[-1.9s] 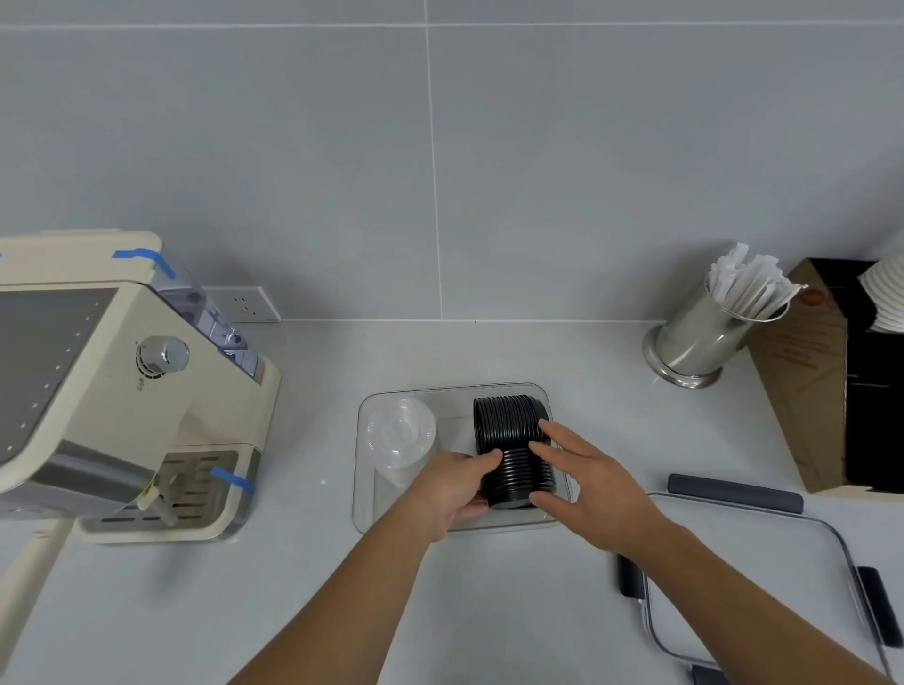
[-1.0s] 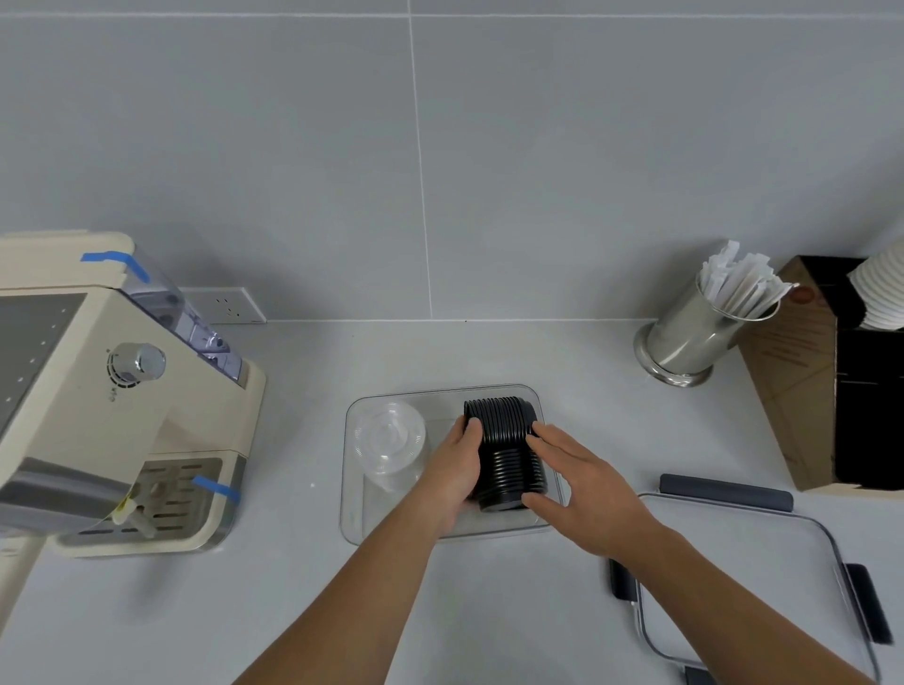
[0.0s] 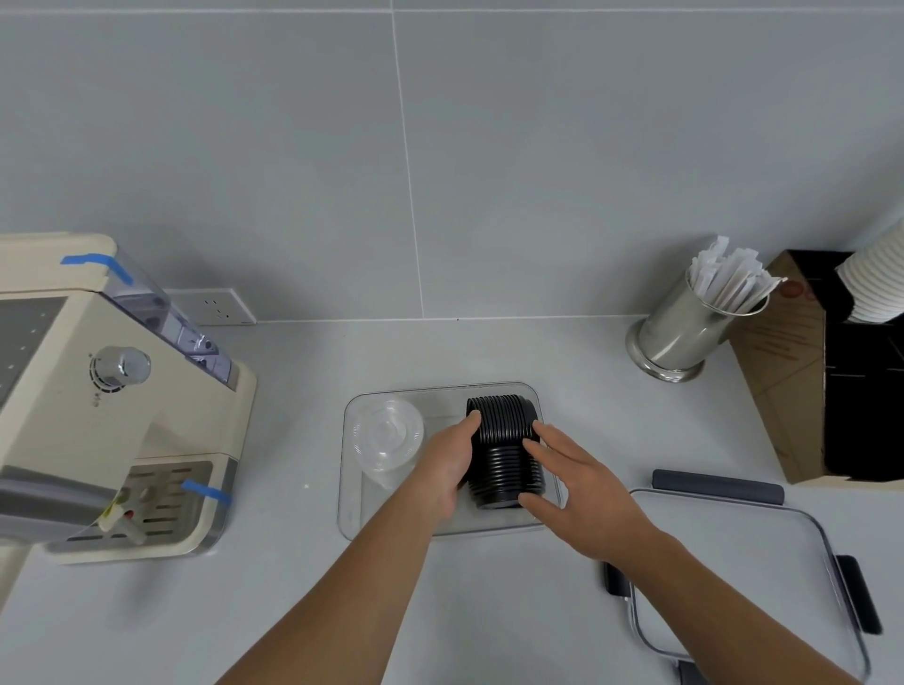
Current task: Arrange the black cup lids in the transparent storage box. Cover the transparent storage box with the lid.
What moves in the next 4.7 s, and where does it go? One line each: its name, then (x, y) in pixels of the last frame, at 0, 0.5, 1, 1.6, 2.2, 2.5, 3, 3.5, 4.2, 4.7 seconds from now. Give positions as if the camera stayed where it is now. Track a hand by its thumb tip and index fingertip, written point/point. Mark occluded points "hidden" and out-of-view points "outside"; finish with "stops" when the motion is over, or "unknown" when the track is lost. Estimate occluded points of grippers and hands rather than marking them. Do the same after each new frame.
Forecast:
clear box lid with black latches: (744, 576) (744, 576) (744, 576) (744, 576) (744, 576) (744, 576) (744, 576) (751, 586) (757, 574) (626, 508)
left hand: (480, 413)/(496, 429) (476, 423)/(492, 444) (467, 443)/(463, 466) (457, 491)/(467, 496) (580, 556)/(591, 568) (604, 554)/(603, 561) (614, 541)/(620, 555) (647, 562)/(651, 552) (630, 562)/(639, 553) (485, 506)/(501, 502)
right hand: (521, 493)/(526, 433) (523, 495)/(528, 435) (538, 493)/(539, 438) (582, 484)/(574, 457) (766, 524)/(747, 514) (848, 543)/(820, 528) outside/(885, 563) (870, 603)/(859, 589) (871, 554)/(863, 546) (734, 479)/(731, 472)

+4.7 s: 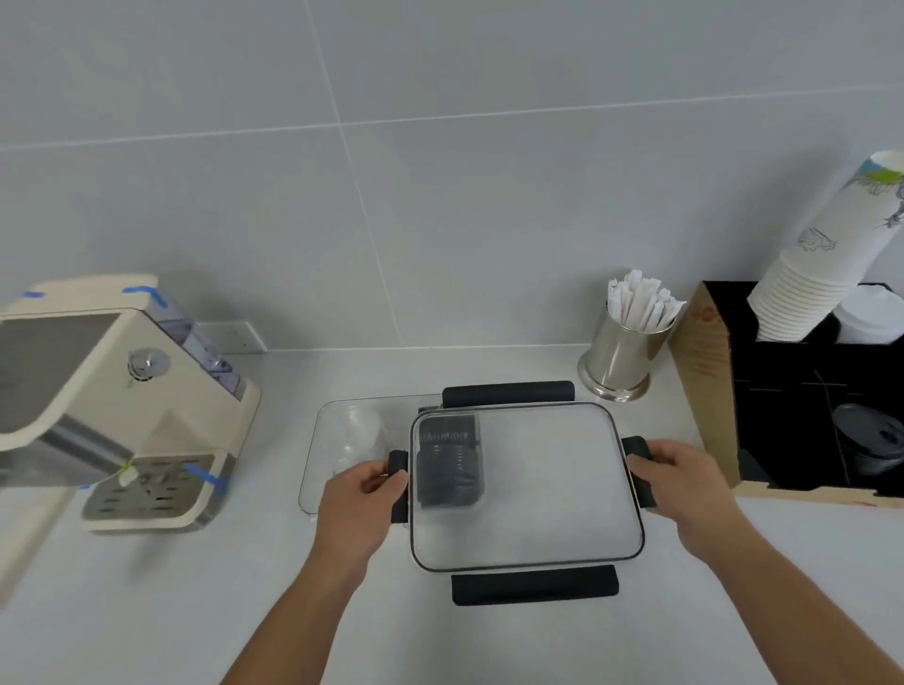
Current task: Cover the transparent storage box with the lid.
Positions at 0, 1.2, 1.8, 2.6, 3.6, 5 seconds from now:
clear box lid with black latches: (524, 486) (395, 448) (395, 453) stops
left hand: (400, 475)/(409, 468) (310, 440)/(302, 426) (310, 444)/(302, 430) (309, 447)/(291, 426) (310, 449)/(310, 442) (358, 524)/(367, 502)
right hand: (625, 466)/(619, 458) (478, 437)/(478, 423) (480, 442)/(482, 428) (481, 443)/(490, 414) (480, 439)/(477, 437) (414, 389)/(412, 395)

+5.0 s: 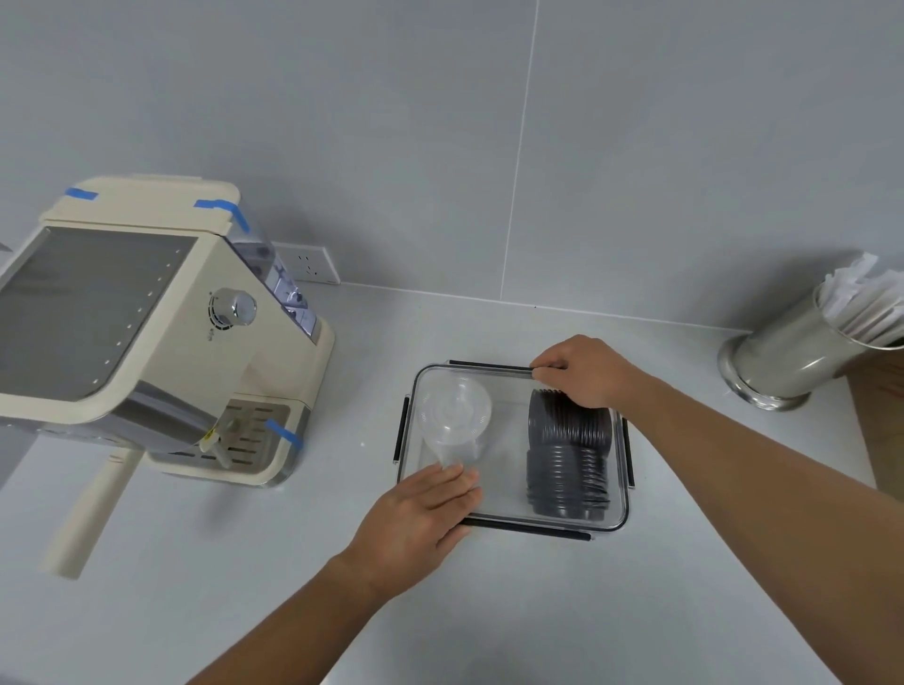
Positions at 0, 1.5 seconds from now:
clear box lid with black latches: (514, 448) (499, 420)
left hand: (471, 528)/(477, 499) (410, 397)/(408, 384)
right hand: (538, 370)/(530, 374) (599, 420)/(589, 405)

